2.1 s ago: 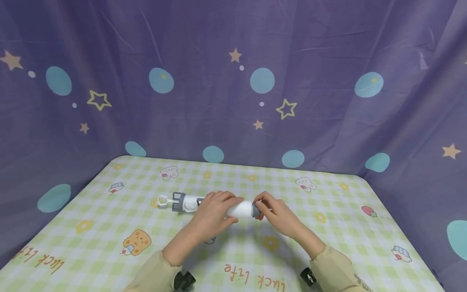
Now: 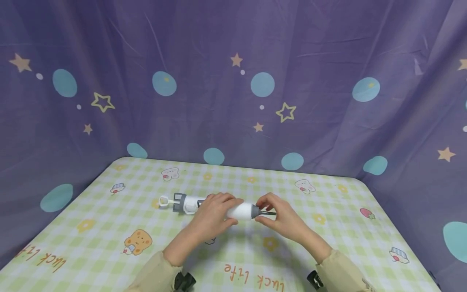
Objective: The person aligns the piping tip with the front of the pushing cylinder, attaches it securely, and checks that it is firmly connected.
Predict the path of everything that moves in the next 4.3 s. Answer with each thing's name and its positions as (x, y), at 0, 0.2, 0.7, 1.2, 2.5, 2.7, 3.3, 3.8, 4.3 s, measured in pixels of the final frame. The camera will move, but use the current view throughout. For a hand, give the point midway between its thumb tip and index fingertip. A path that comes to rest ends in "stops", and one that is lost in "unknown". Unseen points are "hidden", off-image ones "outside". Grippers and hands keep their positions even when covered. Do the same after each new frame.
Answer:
white and gray piping syringe cylinder: (229, 209) (229, 209) (229, 210) (230, 211) (230, 212) (230, 213) (228, 215) (233, 222) (233, 230)
metal piping tip with gray collar: (259, 212) (259, 211) (258, 212) (258, 213) (259, 216) (259, 216) (258, 217) (261, 224) (260, 233)
left hand: (236, 212) (235, 212) (236, 212) (237, 213) (235, 215) (236, 216) (235, 217) (237, 224) (238, 232)
right hand: (250, 212) (250, 211) (251, 209) (251, 208) (247, 217) (248, 217) (246, 218) (249, 224) (249, 232)

